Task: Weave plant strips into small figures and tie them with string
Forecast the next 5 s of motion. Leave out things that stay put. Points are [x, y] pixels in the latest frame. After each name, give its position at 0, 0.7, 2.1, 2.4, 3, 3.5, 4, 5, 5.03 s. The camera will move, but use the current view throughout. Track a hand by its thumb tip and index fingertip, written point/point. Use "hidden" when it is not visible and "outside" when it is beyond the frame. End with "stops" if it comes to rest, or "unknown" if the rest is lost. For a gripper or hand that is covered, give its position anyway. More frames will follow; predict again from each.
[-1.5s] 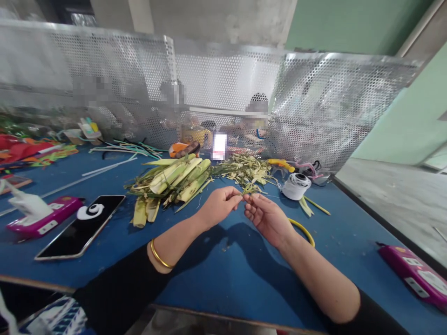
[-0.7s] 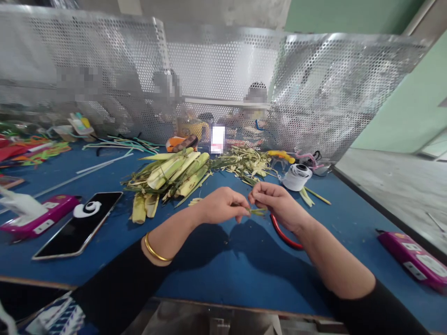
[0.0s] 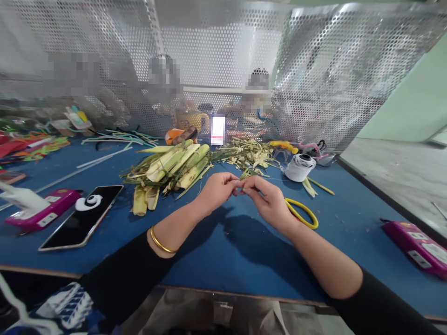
small bundle of green plant strips: [240, 181] [259, 188] [221, 212] [223, 210] [224, 211] [225, 216] [222, 226] [225, 217] [225, 216]
left hand: [239, 182]/[239, 189] [252, 194]/[252, 201] [248, 184]/[246, 191] [244, 185]/[246, 185] [239, 183]/[242, 186] [245, 191]/[245, 192] [247, 200]/[248, 197] [242, 189]/[241, 191] [243, 189]/[241, 190]
right hand: [246, 188]/[246, 196] [254, 184]/[256, 188] [249, 184]/[249, 191] [244, 189]/[245, 194] [243, 191]/[247, 199] [251, 183]/[250, 189] [244, 189]/[248, 197] [249, 189]/[245, 193] [249, 189]/[244, 194]

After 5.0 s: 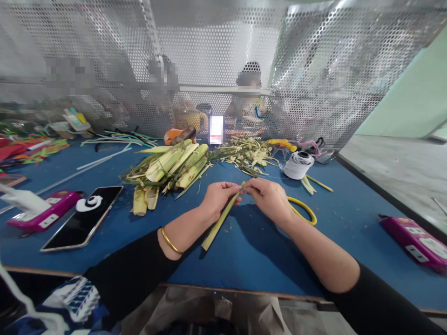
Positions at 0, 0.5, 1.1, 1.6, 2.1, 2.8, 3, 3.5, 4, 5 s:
small bundle of green plant strips: [224, 215] [223, 220] [225, 226] [226, 236] [226, 237] [226, 236] [226, 237] [226, 236] [226, 235] [225, 232]
left hand: [241, 188]/[239, 189] [242, 190]/[241, 193] [236, 186]/[238, 191] [241, 198]/[240, 203] [243, 203]/[241, 205] [246, 201]/[243, 202] [246, 201]/[242, 202] [245, 199]/[241, 201] [247, 197]/[240, 199] [244, 199]/[238, 196]
right hand: [248, 188]/[243, 192] [246, 191]/[243, 198] [246, 198]/[245, 204] [244, 197]/[244, 202] [242, 195]/[244, 199] [245, 207]/[248, 207] [239, 207]/[244, 208] [242, 207]/[242, 206] [247, 199]/[248, 203] [246, 209]/[246, 212]

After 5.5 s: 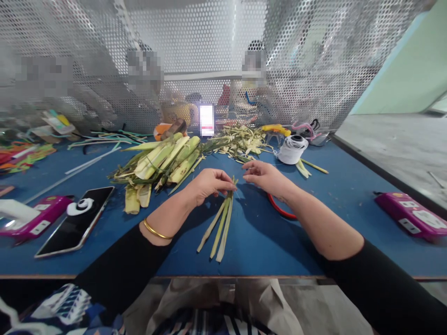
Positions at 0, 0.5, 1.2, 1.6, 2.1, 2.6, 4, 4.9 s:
small bundle of green plant strips: [223, 220] [223, 218] [216, 216] [215, 211] [219, 203] [221, 201] [222, 220] [231, 214]
left hand: [239, 189]/[230, 187] [237, 184]/[231, 183] [234, 180]/[235, 185] [235, 180]/[234, 181] [236, 176]/[232, 180] [234, 178]/[229, 182] [232, 181]/[229, 183] [240, 187]/[239, 187]
right hand: [242, 179]/[239, 173] [235, 184]/[235, 178] [239, 188]/[235, 184] [236, 183]/[238, 185] [242, 174]/[241, 177] [249, 164]/[251, 167] [239, 182]/[240, 187] [235, 174]/[245, 181]

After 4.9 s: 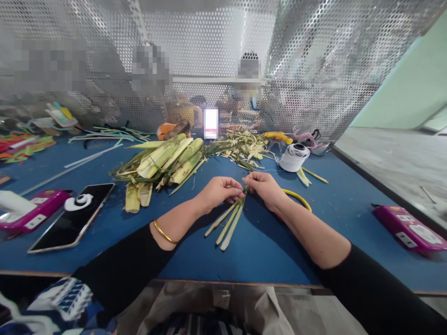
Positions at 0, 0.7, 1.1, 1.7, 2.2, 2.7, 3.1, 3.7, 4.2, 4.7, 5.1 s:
small bundle of green plant strips: [232, 218] [232, 217] [231, 217] [229, 220] [222, 220] [221, 217] [219, 221] [220, 225] [221, 222] stops
left hand: [243, 191]/[242, 191] [236, 193]/[237, 195] [236, 187]/[235, 191] [248, 190]/[240, 185] [242, 188]/[243, 188] [240, 184]/[237, 190] [243, 191]/[234, 197] [241, 195]/[237, 201] [243, 189]/[239, 196] [243, 188]/[242, 198] [243, 190]/[243, 196]
right hand: [238, 178]/[247, 185] [238, 180]/[242, 185] [241, 190]/[243, 194] [238, 179]/[242, 186] [238, 180]/[241, 186] [244, 185]/[246, 190] [242, 182]/[246, 186] [236, 184]/[240, 190] [247, 179]/[244, 180] [242, 185]/[244, 189] [241, 186]/[245, 190]

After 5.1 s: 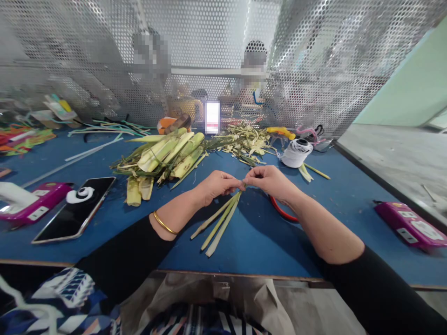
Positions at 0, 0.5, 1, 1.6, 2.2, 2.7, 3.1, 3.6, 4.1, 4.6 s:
small bundle of green plant strips: [223, 217] [223, 215] [223, 215] [223, 211] [218, 206] [220, 206] [221, 207] [222, 207] stops
left hand: [244, 184]/[244, 191] [245, 186]/[240, 190] [243, 186]/[239, 190] [240, 180]/[239, 184] [234, 177]/[236, 181] stops
right hand: [242, 181]/[246, 185] [240, 186]/[245, 190] [243, 180]/[246, 183] [241, 183]/[244, 179] [244, 182]/[240, 175] [241, 183]/[242, 180] [240, 185]/[241, 182] [241, 185]/[242, 182] [240, 181]/[246, 182] [239, 180]/[242, 182]

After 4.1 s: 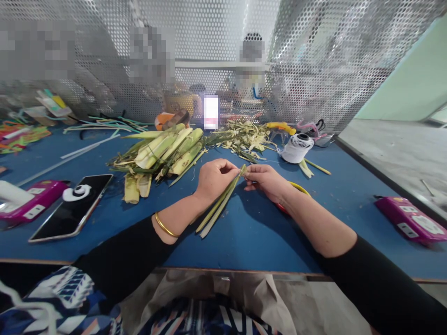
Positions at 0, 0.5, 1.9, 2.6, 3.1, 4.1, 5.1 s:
small bundle of green plant strips: [221, 202] [223, 201] [220, 197] [218, 207] [228, 186] [210, 171] [204, 167]
scissors with red and yellow handles: [281, 206] [281, 206] [281, 206] [281, 206] [281, 206] [276, 187] [257, 163]
left hand: [237, 170]/[237, 174] [235, 172]/[238, 174] [229, 162]/[226, 165] [232, 166]/[228, 170] [220, 158]/[218, 158] [225, 159]/[224, 163] [213, 152]/[215, 155]
right hand: [240, 178]/[246, 178] [238, 176]/[242, 178] [242, 177]/[243, 178] [237, 172]/[236, 177] [252, 156]/[250, 162] [287, 195]/[287, 191] [267, 148]/[234, 175]

